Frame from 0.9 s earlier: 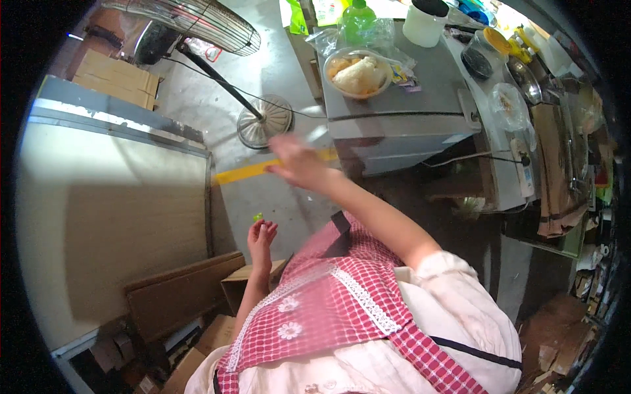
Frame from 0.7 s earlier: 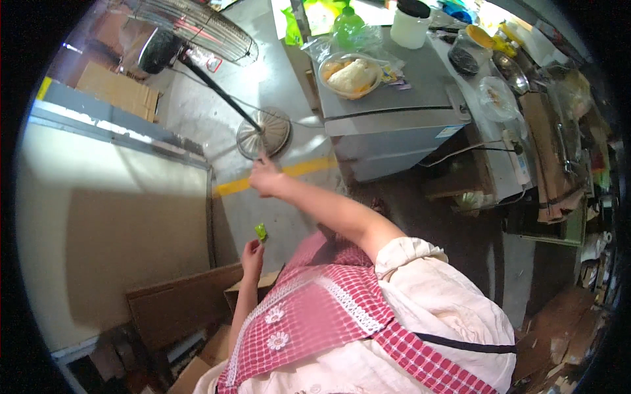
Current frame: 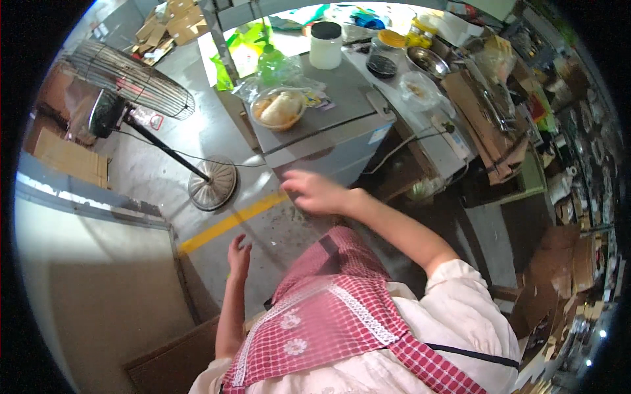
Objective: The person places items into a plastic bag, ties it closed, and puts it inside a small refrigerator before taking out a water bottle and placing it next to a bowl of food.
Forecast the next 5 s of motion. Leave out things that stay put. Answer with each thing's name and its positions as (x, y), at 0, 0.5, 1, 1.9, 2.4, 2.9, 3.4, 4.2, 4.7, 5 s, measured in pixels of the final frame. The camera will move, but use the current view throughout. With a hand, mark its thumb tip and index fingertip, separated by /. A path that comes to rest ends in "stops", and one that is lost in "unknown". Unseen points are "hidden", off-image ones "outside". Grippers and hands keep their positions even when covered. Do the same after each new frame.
purple and yellow snack packet: (317, 99) (312, 98) (305, 93) (325, 62) (304, 66) (339, 59) (381, 64) (391, 72) (404, 76) (403, 77)
clear plastic bag: (274, 76) (274, 76) (274, 76) (278, 74) (286, 82) (324, 77) (363, 70) (369, 75) (382, 80) (380, 82)
clear plastic bowl of food: (278, 108) (278, 108) (278, 108) (278, 108) (278, 108) (278, 108) (278, 108) (300, 89) (306, 86) (306, 86)
left hand: (249, 244)/(244, 235) (250, 131)/(255, 131) (234, 120)/(237, 123) (252, 77)/(252, 79) (289, 74)/(281, 75) (329, 42)/(331, 62) (229, 120)/(228, 123) (273, 107)/(279, 111) (256, 109)/(261, 112) (237, 146)/(234, 144)
right hand: (300, 198)/(285, 187) (316, 109)/(312, 90) (319, 101)/(308, 93) (326, 64)/(332, 65) (303, 73)/(308, 75) (329, 70)/(335, 66) (377, 70)/(375, 66) (392, 77)/(389, 70) (406, 79)/(404, 72) (407, 81)/(403, 75)

